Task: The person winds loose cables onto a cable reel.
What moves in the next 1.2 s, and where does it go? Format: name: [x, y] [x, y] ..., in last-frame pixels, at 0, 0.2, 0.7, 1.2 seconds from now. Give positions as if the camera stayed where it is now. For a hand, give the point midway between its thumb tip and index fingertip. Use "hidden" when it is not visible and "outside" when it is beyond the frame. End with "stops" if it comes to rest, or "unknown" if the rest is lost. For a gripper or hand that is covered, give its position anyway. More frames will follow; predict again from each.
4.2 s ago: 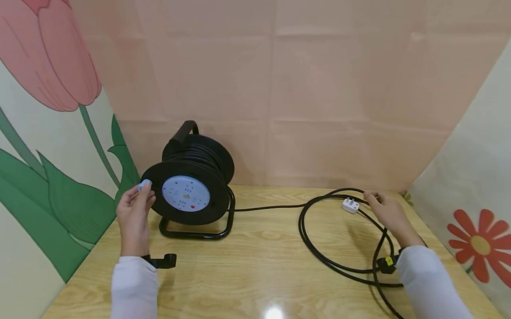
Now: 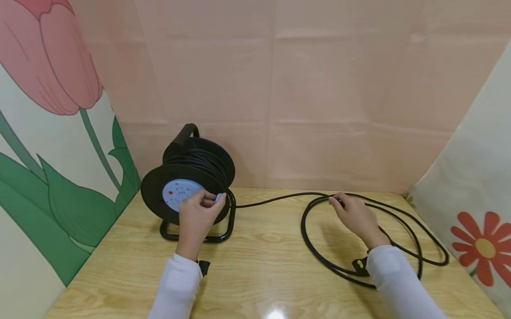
left hand: [235, 198] [235, 201] [237, 210] unknown

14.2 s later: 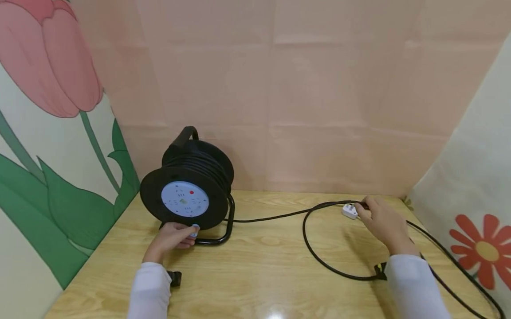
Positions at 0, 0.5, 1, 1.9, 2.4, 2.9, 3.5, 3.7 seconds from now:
left hand: [210, 231] [205, 230] [196, 230] [181, 223] [173, 217] [161, 206] [155, 196] [154, 193]
right hand: [372, 206] [375, 209] [372, 208] [361, 209] [357, 211] [344, 216] [346, 224] [350, 226]

